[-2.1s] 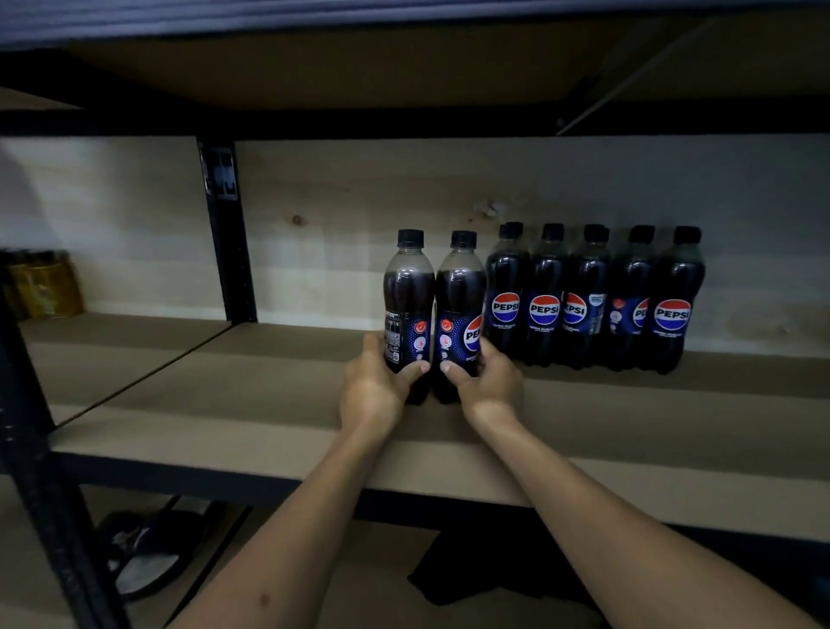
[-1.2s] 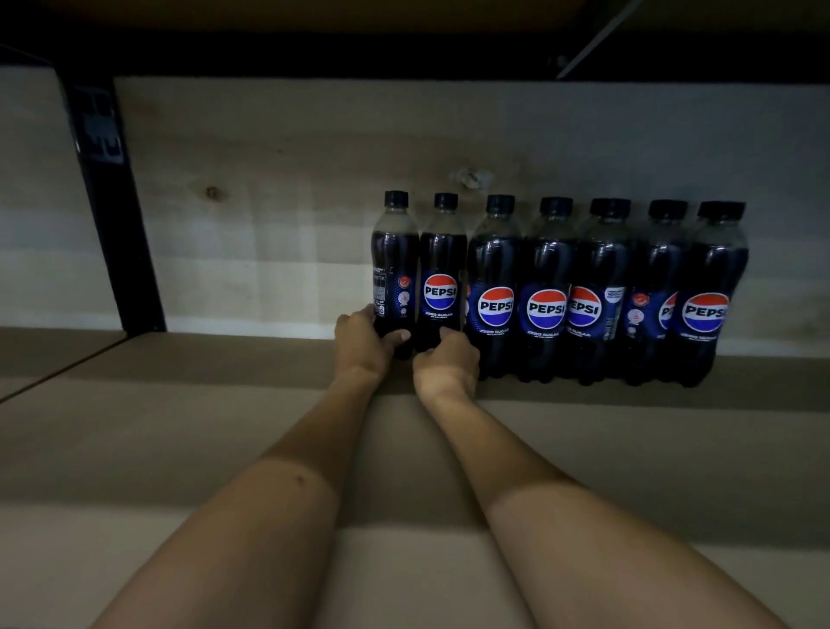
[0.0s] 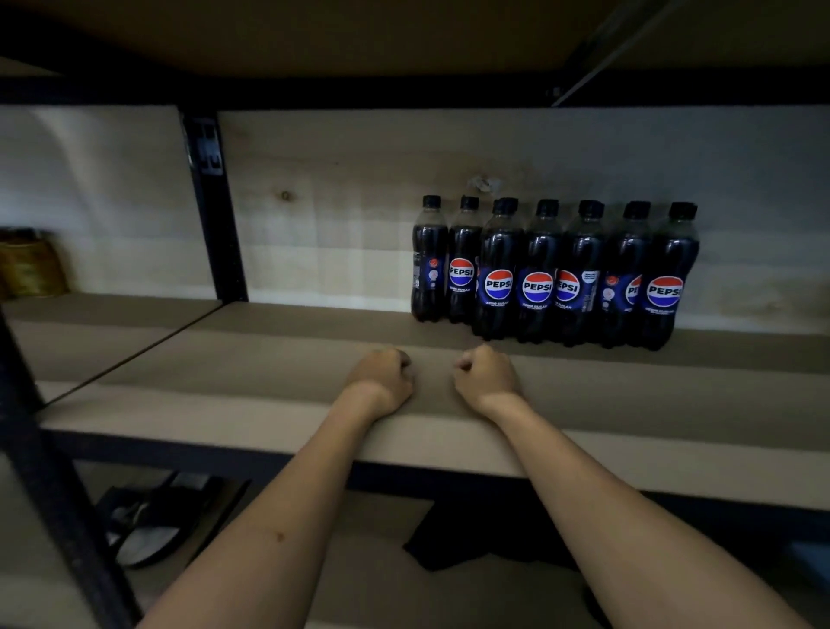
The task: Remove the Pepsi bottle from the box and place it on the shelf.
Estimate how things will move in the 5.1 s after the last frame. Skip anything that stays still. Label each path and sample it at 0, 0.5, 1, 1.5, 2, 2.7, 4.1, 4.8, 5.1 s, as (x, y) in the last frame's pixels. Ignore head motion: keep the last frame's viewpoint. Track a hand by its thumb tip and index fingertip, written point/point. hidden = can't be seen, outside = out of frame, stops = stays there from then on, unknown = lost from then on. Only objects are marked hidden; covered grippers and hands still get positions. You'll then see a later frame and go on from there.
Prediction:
Pepsi bottle: hidden hidden outside outside outside outside (424, 341) (416, 299) (421, 279)
Pepsi bottle: hidden outside outside outside outside outside (500, 344) (468, 299) (463, 277)
left hand: (409, 369)/(406, 368) (411, 456)/(405, 427) outside outside outside outside (453, 321)/(443, 282) (436, 343)/(423, 324) (429, 320)/(412, 305)
right hand: (457, 372)/(454, 373) (478, 456)/(470, 434) outside outside outside outside (485, 314)/(512, 269) (447, 350)/(465, 324) (454, 335)/(469, 319)

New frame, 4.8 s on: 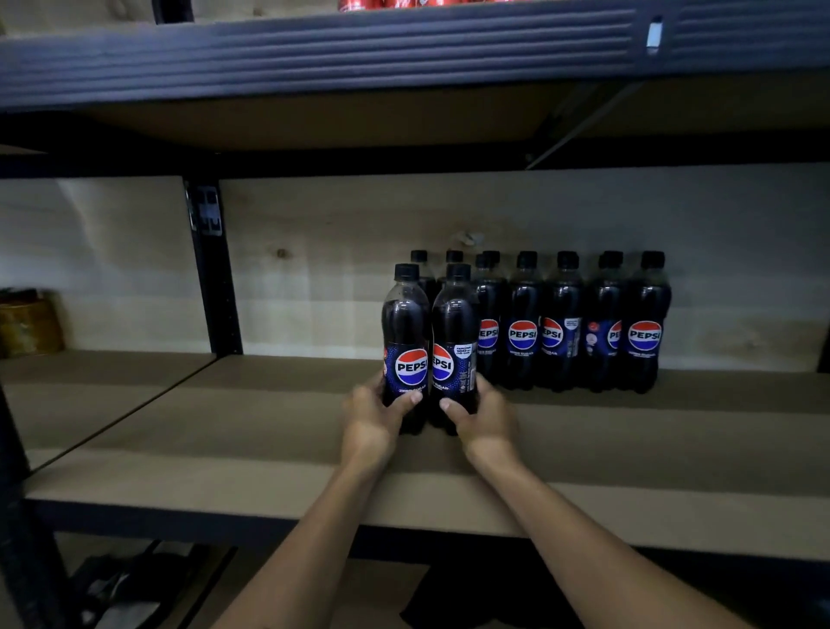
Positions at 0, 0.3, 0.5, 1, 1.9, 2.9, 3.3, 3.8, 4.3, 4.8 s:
Pepsi bottle: (406, 350) (411, 328) (411, 324) stops
Pepsi bottle: (455, 350) (451, 327) (449, 323) stops
left hand: (425, 396)/(411, 377) (419, 371)/(402, 356) (418, 370)/(402, 353) (410, 366)/(398, 360) (408, 426)/(402, 425) outside outside outside outside outside
right hand: (436, 402)/(453, 375) (444, 385)/(459, 368) (442, 379)/(459, 370) (443, 370)/(455, 367) (473, 423)/(477, 424) outside outside outside outside outside

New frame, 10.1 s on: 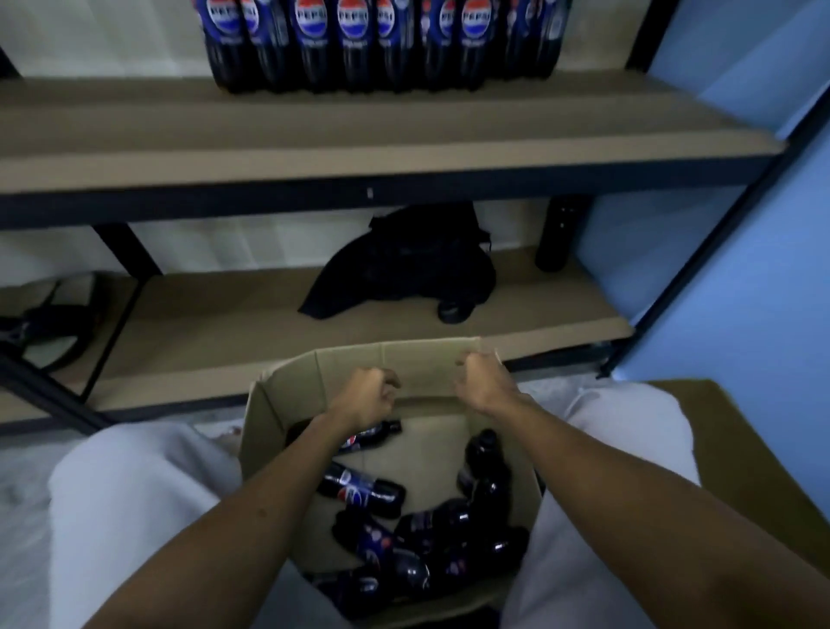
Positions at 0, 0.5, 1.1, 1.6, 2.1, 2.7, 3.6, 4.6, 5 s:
Pepsi bottle: (379, 547) (394, 547) (370, 538) (378, 476) (382, 330) outside outside outside outside
Pepsi bottle: (482, 460) (447, 453) (417, 437) (421, 431) (423, 318) outside (575, 3) outside outside
left hand: (385, 396)/(397, 389) (382, 547)/(386, 534) (382, 538)/(389, 515) (364, 523)/(367, 485) (397, 372)/(393, 341) (467, 66)/(453, 18) (535, 56)/(520, 28) (523, 66)/(519, 41) (503, 94)/(503, 87)
right hand: (455, 380)/(460, 366) (433, 458)/(436, 448) (401, 455)/(405, 436) (410, 433)/(410, 421) (426, 288)/(431, 293) outside (549, 49)/(592, 11) (539, 73)/(558, 49) (548, 95)/(549, 95)

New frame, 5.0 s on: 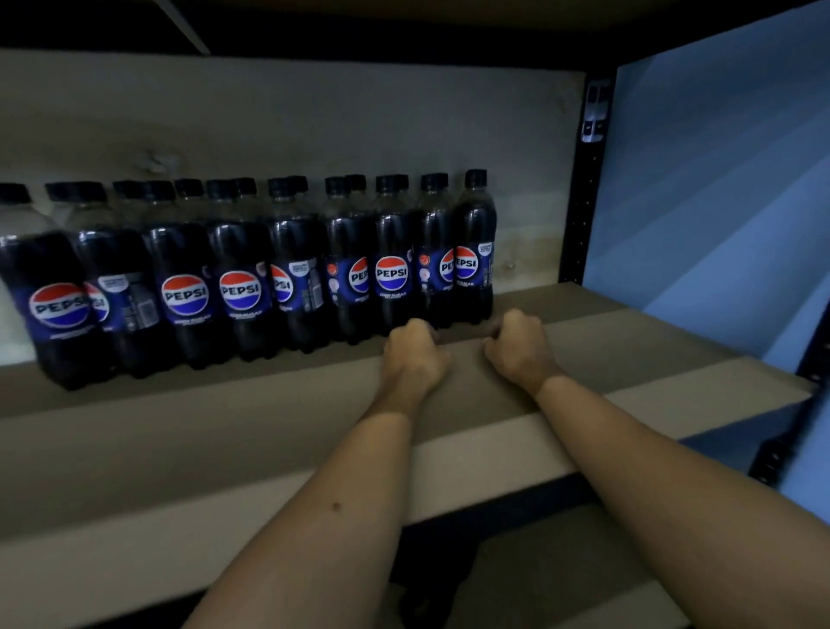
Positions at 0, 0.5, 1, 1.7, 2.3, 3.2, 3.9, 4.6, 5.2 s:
Pepsi bottle: outside outside outside outside outside outside hidden outside (14, 358)
left hand: (435, 350)/(434, 339) (379, 499)/(372, 486) outside outside outside outside outside outside (51, 441)/(17, 413)
right hand: (488, 339)/(490, 336) (456, 488)/(445, 459) outside outside outside outside outside/(113, 480) (72, 433)/(150, 328) (109, 427)/(175, 347)

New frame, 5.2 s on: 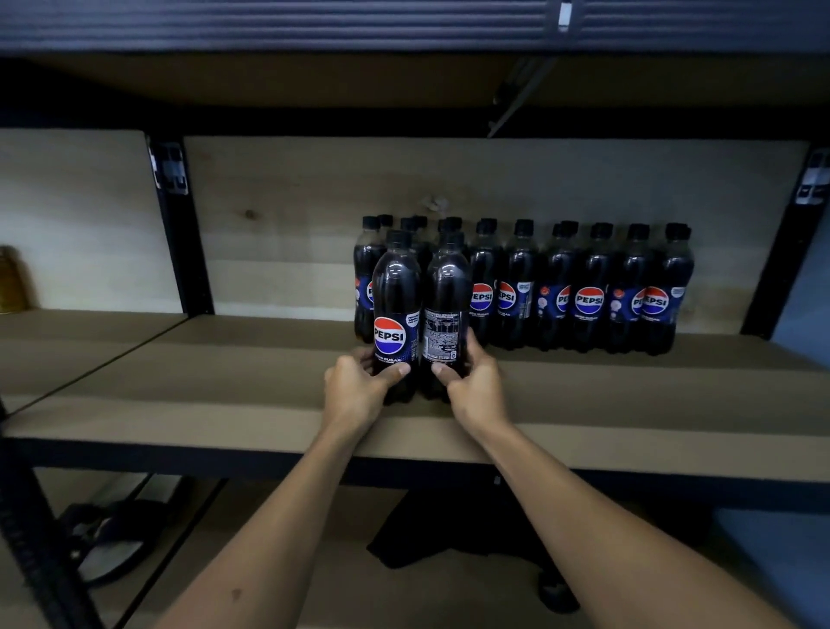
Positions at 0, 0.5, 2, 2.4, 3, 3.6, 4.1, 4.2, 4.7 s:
Pepsi bottle: (396, 319) (385, 294) hidden hidden hidden hidden hidden hidden hidden
Pepsi bottle: (446, 318) (428, 293) hidden hidden hidden hidden hidden hidden hidden
left hand: (408, 366)/(382, 348) (393, 342)/(377, 334) outside outside outside outside outside outside outside
right hand: (428, 367)/(458, 327) (420, 349)/(432, 333) outside outside outside outside outside outside outside

